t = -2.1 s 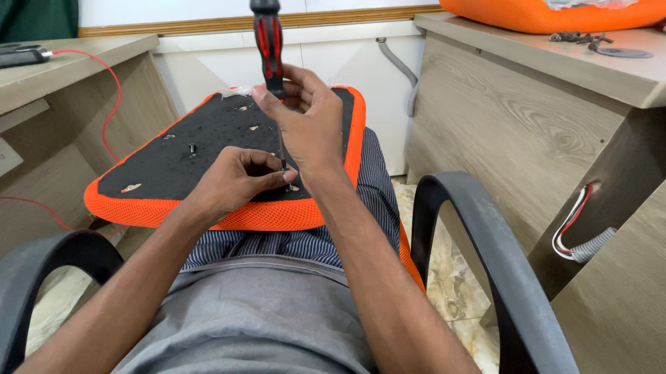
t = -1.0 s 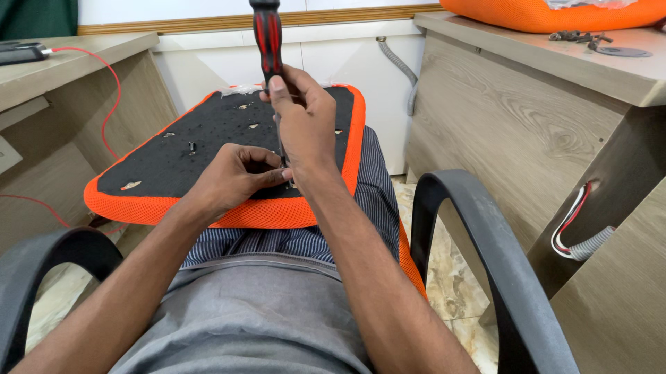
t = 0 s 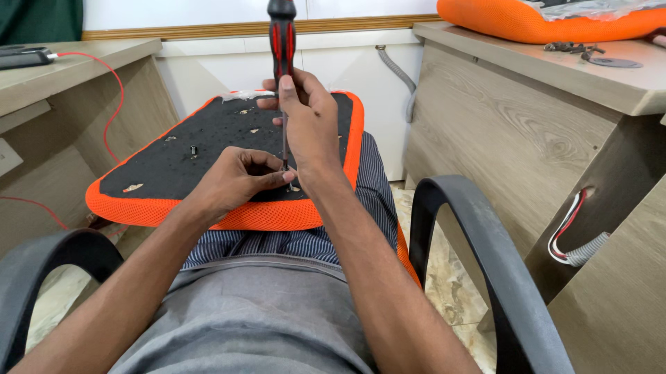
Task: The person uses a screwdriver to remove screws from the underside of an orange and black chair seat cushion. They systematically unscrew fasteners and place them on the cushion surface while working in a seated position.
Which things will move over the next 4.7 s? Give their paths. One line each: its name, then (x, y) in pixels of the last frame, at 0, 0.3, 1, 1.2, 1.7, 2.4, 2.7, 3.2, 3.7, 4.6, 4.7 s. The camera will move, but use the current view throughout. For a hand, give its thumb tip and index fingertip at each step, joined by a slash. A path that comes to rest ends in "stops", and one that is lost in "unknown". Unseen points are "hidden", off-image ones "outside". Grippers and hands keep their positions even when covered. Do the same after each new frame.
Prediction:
red and black screwdriver: (283, 75) (277, 77) (250, 75) (204, 101) (221, 165) (215, 130) (214, 118) (218, 98) (269, 81) (282, 77) (282, 75)
left hand: (291, 177)/(290, 179) (291, 176)/(289, 181) (289, 178)/(292, 178) (282, 178)/(288, 175) (286, 187)/(290, 187) (234, 137)/(240, 140) (240, 129)/(253, 133) (250, 134)/(265, 134) (268, 136)/(275, 131) (291, 178)/(292, 174) (292, 178)/(292, 176)
right hand: (284, 77)/(275, 69) (278, 81)/(274, 69) (252, 93)/(271, 75) (248, 110)/(256, 82) (275, 138)/(275, 135) (281, 115)/(273, 96) (271, 88)/(276, 115) (235, 127)/(242, 124) (258, 97)/(265, 76) (269, 79)/(280, 63) (271, 77)/(282, 64)

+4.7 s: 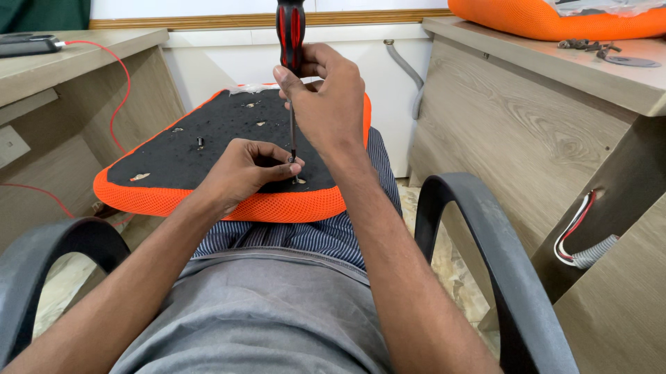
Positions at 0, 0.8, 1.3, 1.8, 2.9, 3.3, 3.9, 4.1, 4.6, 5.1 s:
red and black screwdriver: (290, 66) (284, 70) (288, 70) (279, 67) (284, 70) (193, 117) (242, 146) (230, 189) (222, 169) (254, 117)
left hand: (298, 171)/(298, 169) (299, 169)/(296, 174) (300, 169)/(294, 177) (299, 167)/(297, 171) (297, 168)/(297, 168) (289, 164)/(287, 157) (305, 181)/(304, 166) (280, 178)/(265, 172) (239, 135)/(237, 152) (224, 101)/(236, 107)
right hand: (279, 68)/(291, 55) (272, 71)/(282, 54) (285, 65)/(282, 54) (271, 72)/(280, 55) (293, 69)/(289, 52) (243, 113)/(242, 88) (253, 122)/(261, 127) (271, 112)/(272, 119) (302, 98)/(303, 105) (246, 135)/(249, 100)

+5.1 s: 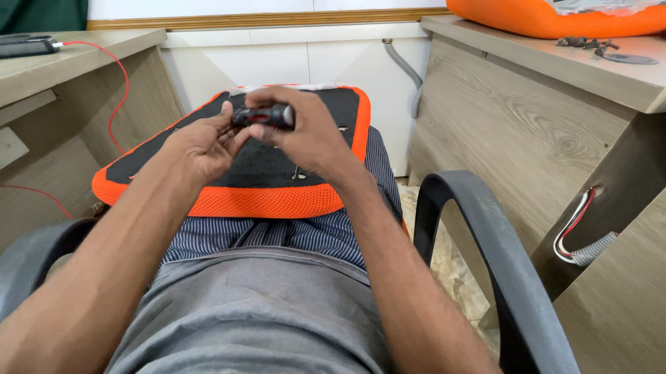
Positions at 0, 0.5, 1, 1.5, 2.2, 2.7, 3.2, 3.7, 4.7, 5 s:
red and black screwdriver: (253, 116) (352, 66) (331, 76) (322, 67) (322, 69) (311, 70) (301, 67) (310, 65) (296, 68) (293, 64)
left hand: (223, 101)/(235, 107) (305, 167)/(301, 146) (304, 165)/(298, 155) (306, 165)/(299, 156) (304, 164)/(300, 155) (305, 161)/(301, 155) (303, 163)/(301, 156) (298, 161)/(303, 150) stops
right hand: (246, 134)/(248, 99) (368, 34)/(380, 44) (333, 27)/(353, 35) (312, 19)/(339, 16) (316, 24)/(339, 23) (296, 34)/(320, 31) (298, 37)/(298, 35) (303, 57)/(306, 35) (273, 58)/(290, 53) (287, 58)/(285, 43)

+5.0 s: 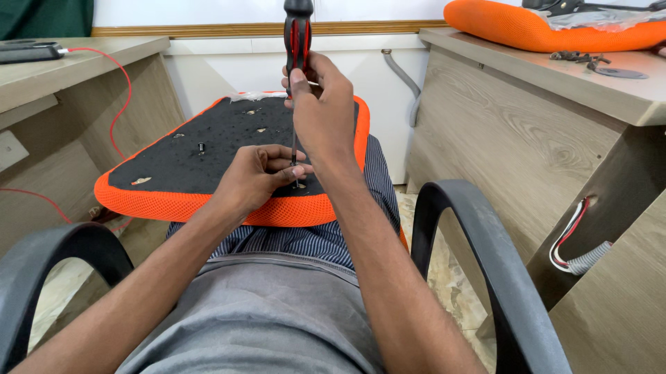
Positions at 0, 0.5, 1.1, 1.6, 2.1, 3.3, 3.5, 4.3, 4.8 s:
red and black screwdriver: (297, 75) (294, 76) (294, 72) (356, 89) (331, 131) (385, 119) (404, 120) (416, 125) (435, 117)
orange and black seat cushion: (241, 152) (241, 152) (241, 152) (241, 152) (241, 152) (265, 151) (281, 148) (285, 155) (301, 163)
black screw: (295, 172) (293, 172) (291, 172) (279, 156) (248, 162) (368, 148) stops
left hand: (302, 169)/(303, 159) (300, 166)/(302, 158) (299, 162)/(301, 153) (279, 150)/(280, 150) (245, 155)/(238, 146) (157, 164)/(141, 171) (166, 169)/(154, 193) (201, 180)/(173, 204) (238, 195)/(207, 218)
right hand: (291, 69)/(289, 55) (276, 81)/(293, 59) (285, 78)/(292, 59) (330, 85)/(347, 78) (309, 135)/(321, 127) (372, 106)/(389, 123) (394, 105)/(409, 123) (408, 115)/(423, 129) (416, 106)/(423, 116)

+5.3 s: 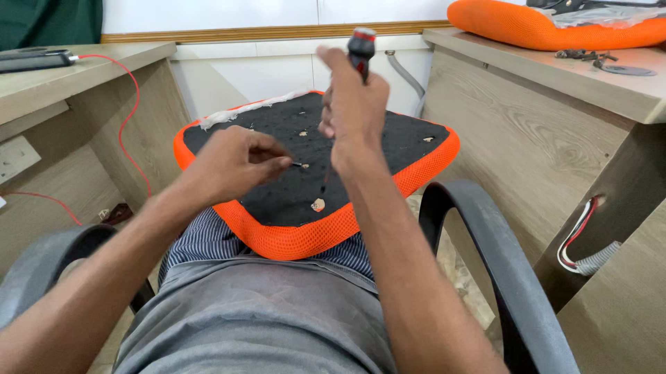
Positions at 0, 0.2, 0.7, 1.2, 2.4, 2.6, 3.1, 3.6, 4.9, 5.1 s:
red and black screwdriver: (352, 93) (333, 100) (313, 98) (300, 99) (319, 122) (318, 121) (308, 119) (303, 116) (311, 115) (314, 115)
left hand: (288, 165)/(287, 162) (310, 171)/(322, 165) (312, 173)/(322, 166) (311, 179)/(321, 171) (313, 190)/(314, 184) (312, 189)/(313, 182) (314, 187)/(320, 185) stops
right hand: (320, 54)/(338, 82) (302, 58)/(324, 89) (277, 61)/(298, 87) (269, 56)/(283, 87) (297, 46)/(321, 86) (305, 39)/(305, 72) (319, 62)/(298, 63) (300, 70)/(292, 72) (326, 63)/(294, 65) (306, 70)/(293, 63)

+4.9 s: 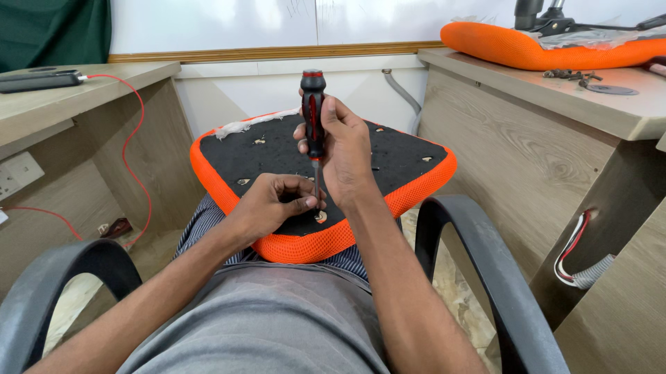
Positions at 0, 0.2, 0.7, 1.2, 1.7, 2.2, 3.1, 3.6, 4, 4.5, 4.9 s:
left hand: (316, 201)/(322, 202) (317, 202)/(324, 202) (317, 202)/(324, 203) (318, 205)/(323, 204) (315, 205)/(321, 204) (315, 204)/(321, 205) (317, 184)/(323, 198) (316, 179)/(327, 185) (316, 183)/(329, 185) stops
right hand: (330, 93)/(300, 94) (312, 99)/(300, 92) (327, 95)/(296, 90) (335, 91)/(305, 99) (326, 97)/(300, 101) (319, 102)/(298, 107) (329, 95)/(300, 106) (334, 96)/(308, 102) (342, 92)/(313, 96) (338, 92)/(311, 104) (330, 90)/(311, 101)

